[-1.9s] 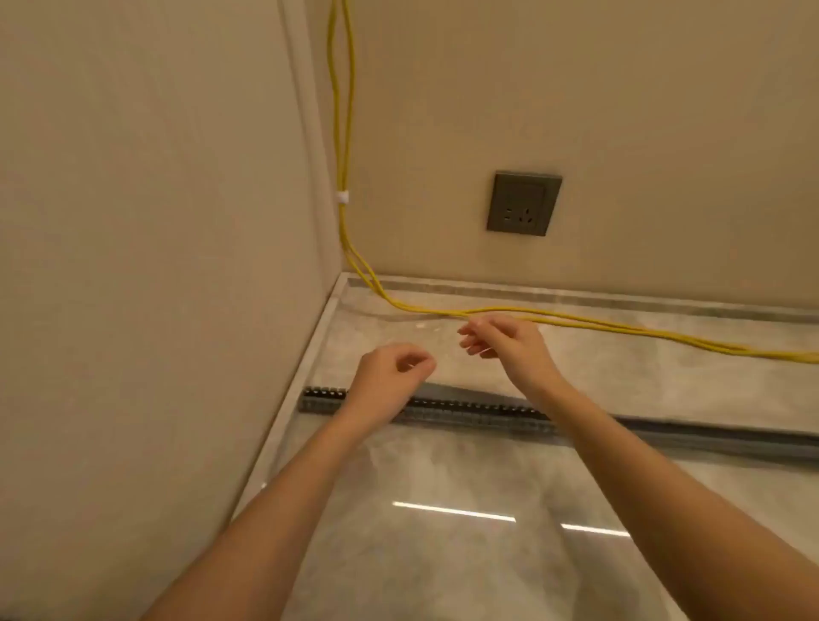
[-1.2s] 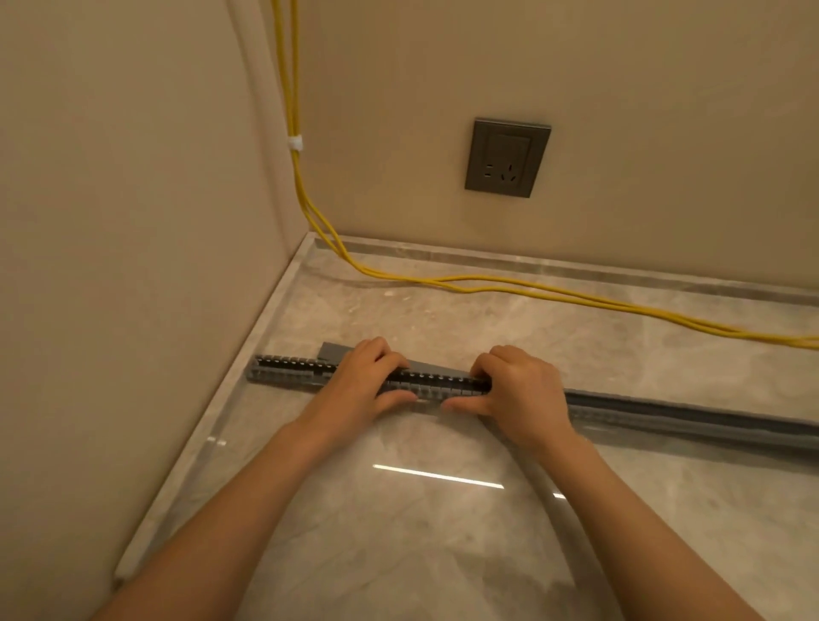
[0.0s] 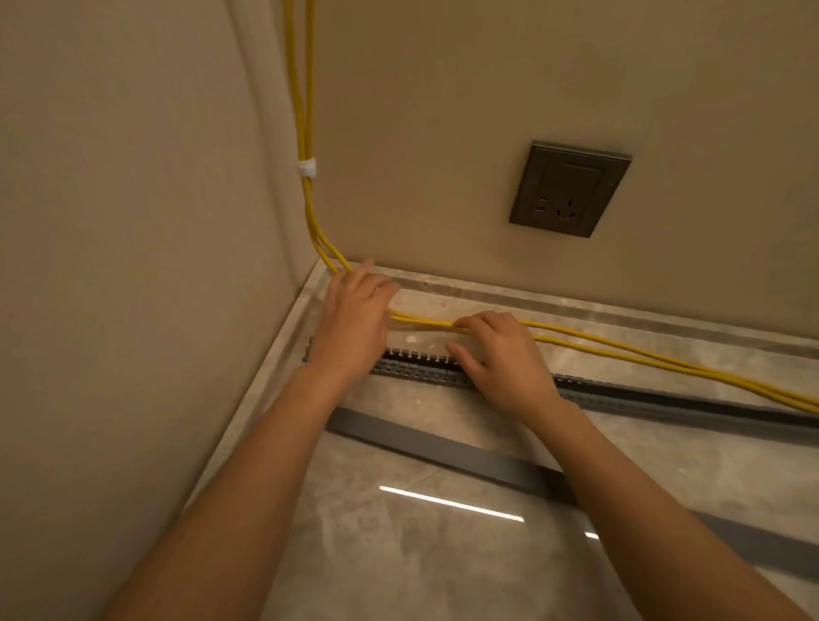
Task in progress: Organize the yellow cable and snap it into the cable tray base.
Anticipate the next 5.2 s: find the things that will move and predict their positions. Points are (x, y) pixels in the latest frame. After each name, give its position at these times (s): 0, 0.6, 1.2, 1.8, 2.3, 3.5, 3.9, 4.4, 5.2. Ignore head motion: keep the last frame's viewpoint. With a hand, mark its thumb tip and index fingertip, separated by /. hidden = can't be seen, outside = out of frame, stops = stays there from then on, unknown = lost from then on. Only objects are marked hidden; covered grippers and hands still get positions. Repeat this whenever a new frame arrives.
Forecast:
yellow cable: (429, 321) (393, 318) (382, 333) (396, 342) (391, 343) (510, 362) (568, 368) (518, 360) (523, 367)
left hand: (383, 305)/(396, 279) (350, 302)/(331, 295) (305, 315)/(326, 293) (329, 340)/(320, 314) (333, 330)/(328, 337) (444, 366)/(442, 335) (444, 377)/(449, 351) (467, 361)/(448, 359) (511, 363)/(503, 364)
right hand: (451, 342)/(455, 320) (404, 324)/(441, 335) (394, 346)/(416, 338) (431, 369)/(438, 340) (447, 375)/(439, 347) (432, 390)/(438, 324) (476, 359)/(460, 333) (590, 371)/(605, 372) (574, 397)/(576, 347)

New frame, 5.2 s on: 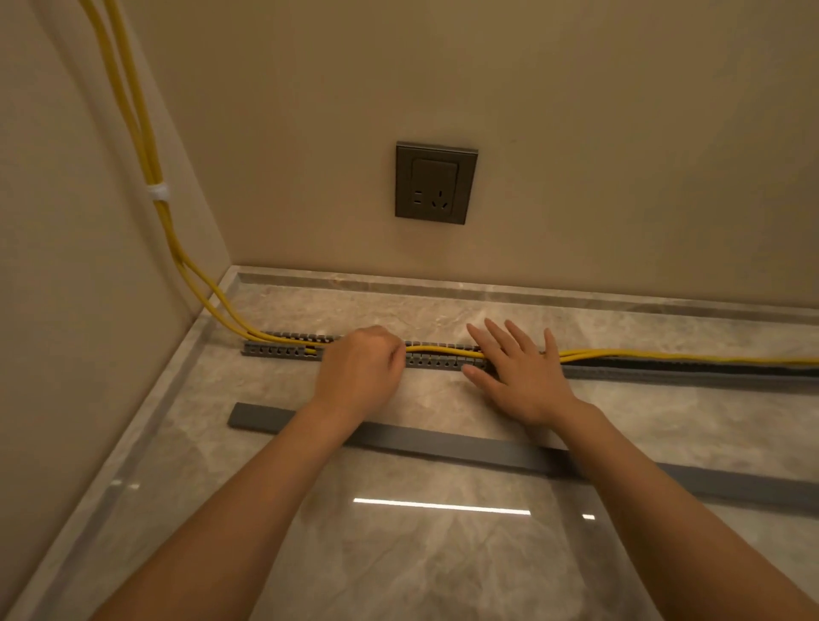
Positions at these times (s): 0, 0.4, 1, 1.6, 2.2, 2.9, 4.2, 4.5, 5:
yellow cable: (429, 348) (471, 357) (511, 358) (545, 359) (546, 363) (688, 369) (670, 369) (669, 373) (682, 377)
left hand: (402, 340)/(400, 343) (464, 379)/(464, 347) (461, 375)/(462, 351) (484, 356)/(465, 348) (488, 355)/(458, 352) (630, 396)/(621, 357) (641, 382)/(609, 369) (641, 386)/(606, 368) (677, 359)/(643, 359)
right hand: (466, 366)/(469, 323) (461, 371)/(469, 319) (551, 358)/(541, 350) (608, 355)/(617, 354) (619, 375)/(612, 356) (619, 400)/(609, 338) (757, 366)/(753, 360) (770, 386)/(752, 368) (782, 400)/(753, 359)

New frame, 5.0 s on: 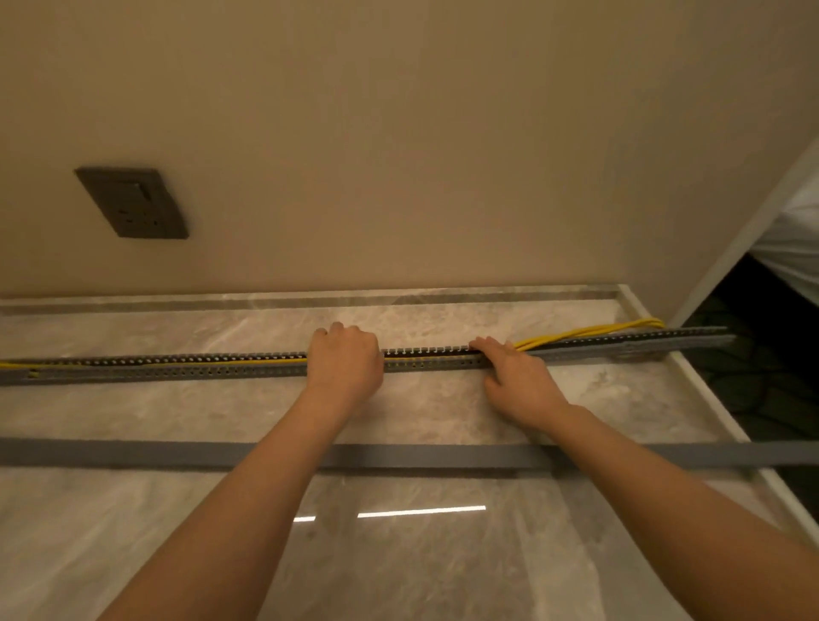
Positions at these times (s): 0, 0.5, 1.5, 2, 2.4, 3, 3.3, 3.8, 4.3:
yellow cable: (397, 361) (352, 360) (528, 344) (532, 346) (534, 345) (566, 343) (567, 347) (562, 346) (494, 357)
left hand: (379, 344)/(360, 348) (519, 372)/(510, 347) (506, 351)/(497, 344) (497, 351)/(494, 343) (500, 351)/(499, 344) (558, 357)/(552, 345) (561, 357)/(551, 349) (573, 372)/(566, 332) (568, 372)/(560, 340)
right hand: (486, 372)/(469, 337) (505, 323)/(488, 320) (598, 319)/(626, 334) (611, 327)/(641, 322) (610, 336)/(650, 336) (621, 361)/(601, 329) (610, 368)/(596, 332) (579, 387)/(577, 331) (572, 387)/(572, 334)

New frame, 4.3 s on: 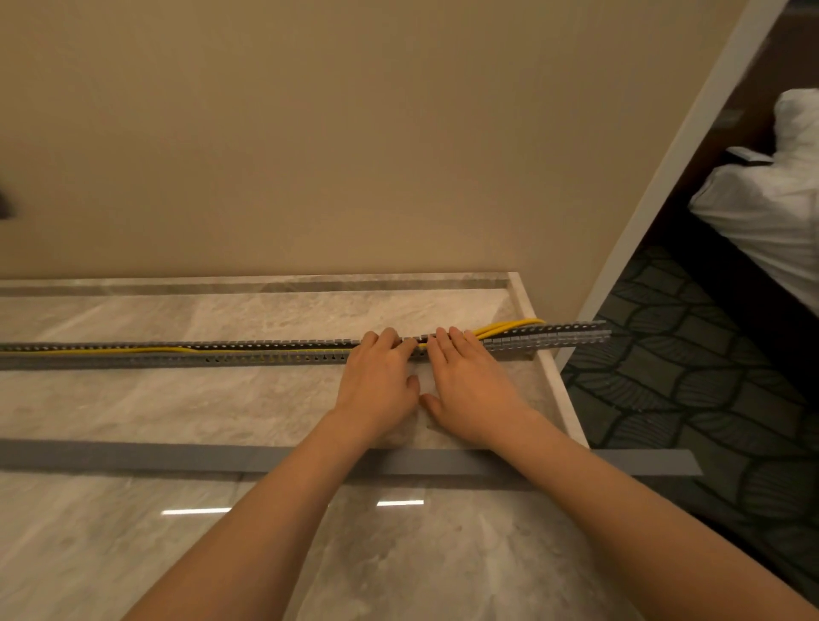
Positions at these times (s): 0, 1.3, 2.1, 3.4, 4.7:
yellow cable: (333, 351) (448, 335) (484, 330) (481, 333) (332, 338)
left hand: (414, 367)/(415, 333) (469, 345)/(465, 345) (486, 375)/(484, 316) (486, 377)/(482, 325) (422, 374)/(415, 329)
right hand: (416, 385)/(427, 326) (546, 354)/(540, 369) (588, 288)/(582, 310) (534, 357)/(528, 314) (477, 373)/(492, 325)

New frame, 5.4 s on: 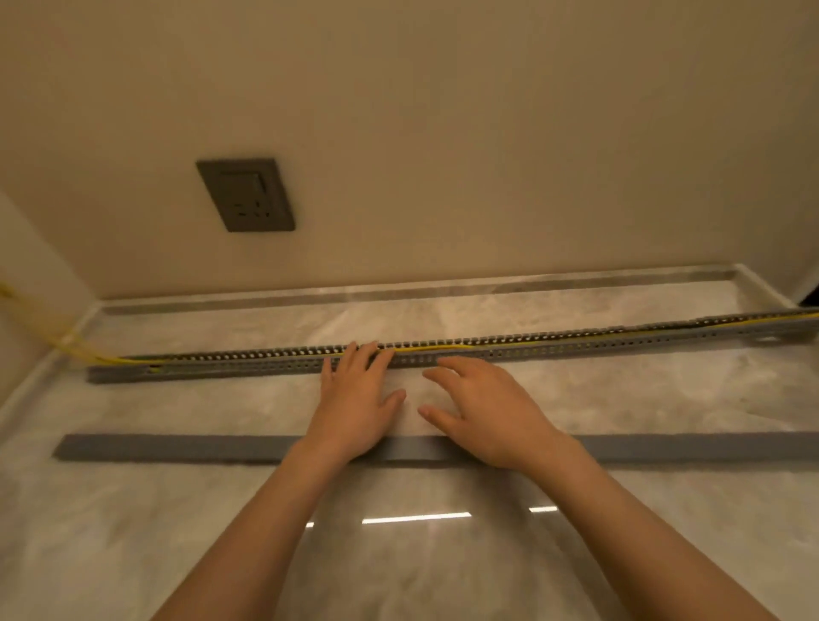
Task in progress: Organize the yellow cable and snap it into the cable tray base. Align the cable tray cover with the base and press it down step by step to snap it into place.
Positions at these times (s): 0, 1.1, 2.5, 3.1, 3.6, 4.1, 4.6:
slotted gray cable tray base: (454, 351) (454, 351) (454, 351) (454, 351) (454, 351) (454, 351) (424, 375)
flat gray cable tray cover: (442, 449) (463, 411) (498, 357) (488, 366) (501, 347) (491, 361) (452, 364)
left hand: (402, 383)/(393, 338) (166, 429)/(152, 407) (162, 344)/(174, 331) (150, 358)/(159, 335) (155, 361)/(165, 338) (157, 365)/(166, 343) (61, 360)/(26, 334)
right hand: (415, 403)/(418, 361) (175, 429)/(229, 408) (249, 359)/(285, 345) (234, 364)/(258, 348) (237, 361)/(266, 347) (194, 369)/(214, 341) (149, 379)/(173, 353)

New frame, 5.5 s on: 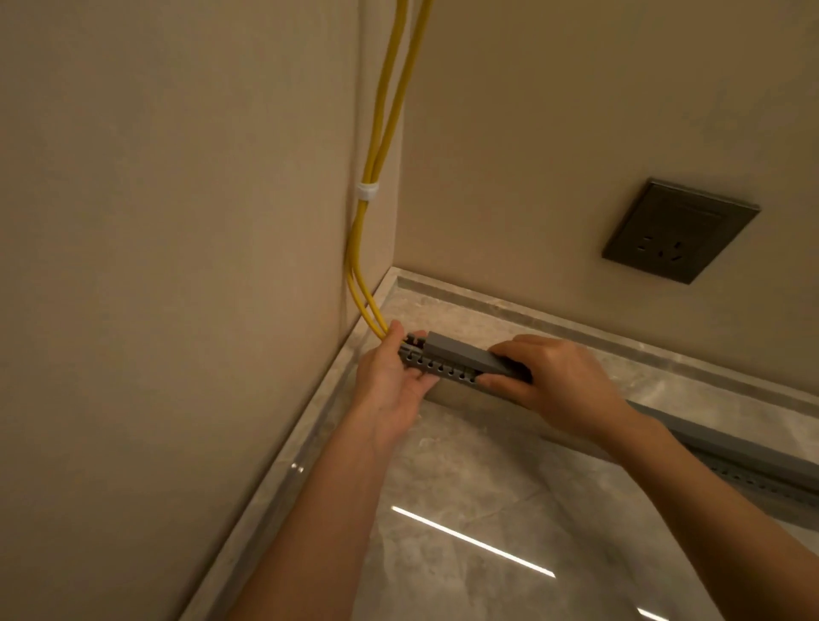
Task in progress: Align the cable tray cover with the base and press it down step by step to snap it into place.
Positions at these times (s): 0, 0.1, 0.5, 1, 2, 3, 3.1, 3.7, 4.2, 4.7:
slotted gray cable tray base: (717, 470) (709, 466) (730, 489) (652, 468) (624, 438) (649, 451) (653, 453) (664, 458) (673, 474) (709, 501)
flat gray cable tray cover: (653, 419) (654, 418) (669, 430) (625, 423) (624, 410) (643, 423) (640, 422) (642, 425) (645, 429) (671, 447)
left hand: (406, 323)/(429, 334) (411, 323)/(430, 333) (413, 324)/(431, 335) (411, 325)/(430, 334) (436, 355)/(437, 331) (383, 339)/(414, 333) (387, 341)/(412, 336) (373, 346)/(416, 334) (438, 368)/(451, 353) (446, 370)/(447, 369)
right hand: (478, 375)/(480, 358) (469, 372)/(473, 357) (462, 371)/(465, 363) (457, 386)/(460, 360) (463, 380)/(461, 346) (466, 382)/(461, 360) (465, 381)/(462, 361) (458, 385)/(455, 362) (464, 394)/(461, 368) (488, 383)/(476, 379)

